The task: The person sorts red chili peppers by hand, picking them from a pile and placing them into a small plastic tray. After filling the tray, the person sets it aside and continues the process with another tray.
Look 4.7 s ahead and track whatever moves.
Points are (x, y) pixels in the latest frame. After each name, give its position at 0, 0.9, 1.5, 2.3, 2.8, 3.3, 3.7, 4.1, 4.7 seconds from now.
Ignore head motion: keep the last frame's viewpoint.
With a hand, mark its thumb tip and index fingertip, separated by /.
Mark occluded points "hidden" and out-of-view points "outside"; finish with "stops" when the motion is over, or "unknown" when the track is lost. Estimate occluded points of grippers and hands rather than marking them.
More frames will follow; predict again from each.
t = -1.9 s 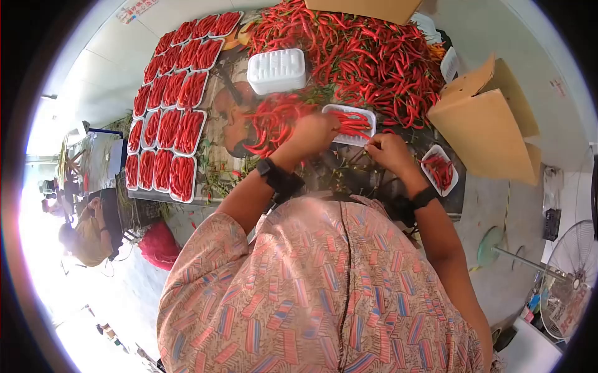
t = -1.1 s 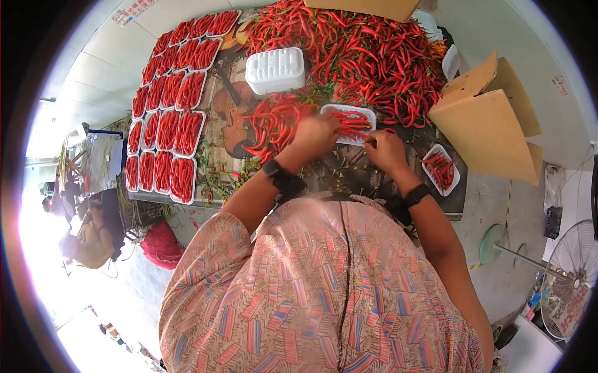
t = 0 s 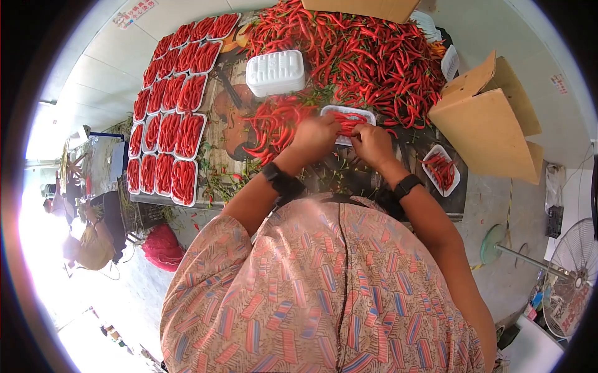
red chili pepper: (391, 131) (391, 131) (384, 137) (382, 131) (361, 131) (355, 134) stops
left hand: (334, 134)/(333, 133) (336, 131)/(335, 130) (335, 133)/(333, 130) (366, 134)/(364, 131) (351, 135)/(349, 134) (354, 141)/(356, 138) (348, 141)/(351, 137) (346, 138)/(348, 132) (342, 135)/(342, 131)
right hand: (352, 140)/(354, 135) (352, 135)/(353, 130) (389, 139)/(389, 128) (386, 135)/(389, 129) (370, 134)/(366, 125) (358, 139)/(354, 130) (361, 139)/(355, 133) (360, 142)/(360, 136) (362, 145)/(363, 137)

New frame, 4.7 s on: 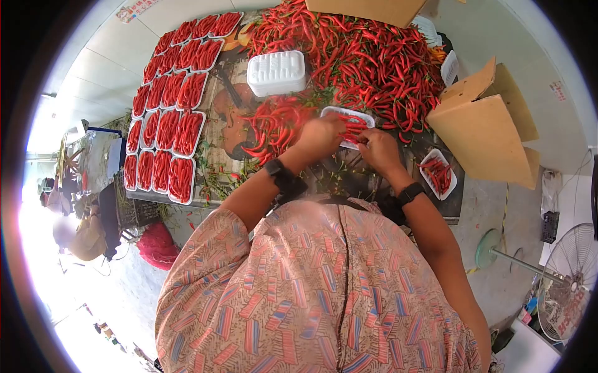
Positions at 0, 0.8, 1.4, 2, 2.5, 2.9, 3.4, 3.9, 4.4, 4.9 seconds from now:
red chili pepper: hidden hidden (391, 125) (342, 139) (338, 148) (344, 142) (358, 137) (345, 137) (347, 135) hidden
left hand: (341, 136)/(341, 133) (339, 135)/(338, 132) (346, 129)/(347, 126) (334, 142)/(331, 139) (322, 165)/(324, 156) (339, 151)/(339, 144) (329, 140)/(331, 137) (331, 135)/(330, 132) (331, 133)/(336, 127) (330, 131)/(328, 131)
right hand: (360, 147)/(362, 139) (377, 133)/(378, 124) (387, 129)/(388, 120) (347, 144)/(344, 132) (346, 151)/(345, 144) (348, 148)/(347, 143) (367, 143)/(367, 135) (357, 142)/(358, 138) (357, 141)/(358, 136) (398, 140)/(400, 135)

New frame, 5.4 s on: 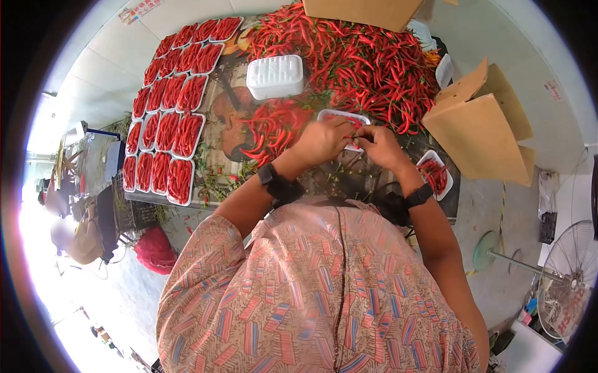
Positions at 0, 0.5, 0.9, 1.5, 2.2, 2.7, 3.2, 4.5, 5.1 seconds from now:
red chili pepper: (355, 139) (351, 140) (350, 142) (345, 145) (347, 142) (343, 141) (344, 139) hidden hidden
red chili pepper: hidden hidden hidden hidden hidden hidden hidden (277, 109) (342, 151)
left hand: (350, 140)/(351, 133) (342, 141)/(341, 137) (340, 138)/(342, 133) (326, 133)/(320, 129) (342, 150)/(343, 149) (330, 138)/(336, 132) (334, 142)/(332, 140) (280, 128)/(277, 117) (330, 152)/(333, 147)
right hand: (357, 140)/(357, 137) (352, 143)/(350, 139) (351, 141)/(350, 140) (347, 146)/(346, 145) (354, 145)/(353, 140) (354, 149)/(355, 145) (354, 145)/(354, 142) (464, 330)/outside (355, 161)/(350, 149)

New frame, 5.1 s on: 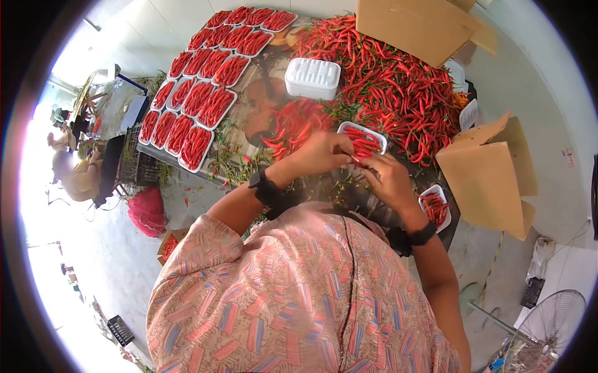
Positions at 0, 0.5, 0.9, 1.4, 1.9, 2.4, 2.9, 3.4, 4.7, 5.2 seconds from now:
red chili pepper: (356, 160) (363, 161) (371, 156) (370, 154) (368, 149) hidden hidden hidden hidden hidden
red chili pepper: hidden hidden hidden hidden hidden (422, 166) (409, 178) (442, 201) hidden hidden
red chili pepper: hidden hidden hidden hidden hidden hidden hidden hidden (394, 142) (379, 140)
left hand: (345, 158)/(349, 155) (350, 161)/(354, 158) (300, 154)/(298, 148) (363, 152)/(361, 149) (358, 142)/(359, 138) (371, 84)/(371, 77) (404, 175)/(406, 172) (379, 153)/(378, 151) (392, 147)/(392, 146) (376, 146)/(377, 141)
right hand: (365, 173)/(364, 161) (372, 170)/(372, 164) (376, 161)/(375, 159) (378, 155)/(374, 154) (375, 153)/(373, 152) (421, 166)/(422, 166) (408, 186)/(407, 180) (441, 209)/(441, 209) (410, 142)/(405, 139) (407, 170)/(411, 165)

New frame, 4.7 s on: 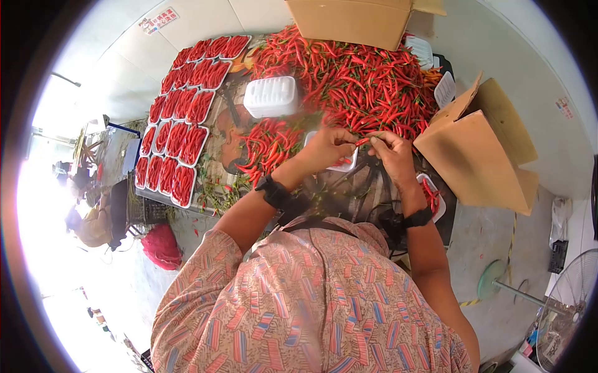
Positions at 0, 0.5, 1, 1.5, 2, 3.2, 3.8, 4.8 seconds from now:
red chili pepper: (355, 143) (341, 144) (340, 134) (342, 140) (337, 140) hidden hidden hidden
left hand: (354, 148)/(355, 146) (338, 151)/(338, 145) (328, 133)/(330, 128) (334, 138)/(336, 135) (319, 137)/(322, 132) (323, 127)/(320, 125) (318, 131)/(323, 128) (320, 136)/(325, 133)
right hand: (371, 138)/(367, 136) (381, 167)/(384, 160) (361, 142)/(360, 138) (356, 142)/(353, 134) (354, 139)/(356, 135) (340, 137)/(343, 131) (342, 140)/(341, 133) (344, 143)/(340, 138)

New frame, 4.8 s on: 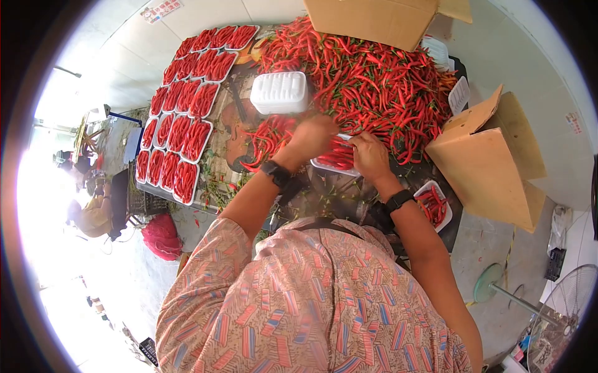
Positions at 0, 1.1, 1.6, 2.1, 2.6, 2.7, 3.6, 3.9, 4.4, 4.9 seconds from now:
red chili pepper: hidden (378, 116) (364, 135) (353, 133) (347, 140) (347, 140) hidden hidden hidden hidden
red chili pepper: hidden hidden hidden hidden hidden hidden (368, 119) (370, 116) (358, 128) (349, 137)
left hand: (331, 137)/(336, 134) (325, 137)/(326, 136) (349, 139)/(349, 130) (339, 138)/(340, 136) (323, 138)/(327, 133) (322, 139)/(328, 134) (328, 144)/(333, 139) (325, 144)/(329, 140) (354, 140)/(356, 128) (342, 127)/(348, 125)
right hand: (355, 146)/(351, 140) (375, 125)/(377, 119) (379, 136)/(375, 133) (368, 138)/(367, 133) (361, 145)/(361, 140) (360, 145)/(360, 140) (364, 124)/(368, 118) (367, 113)/(368, 112) (368, 118)/(363, 119) (356, 143)/(354, 137)

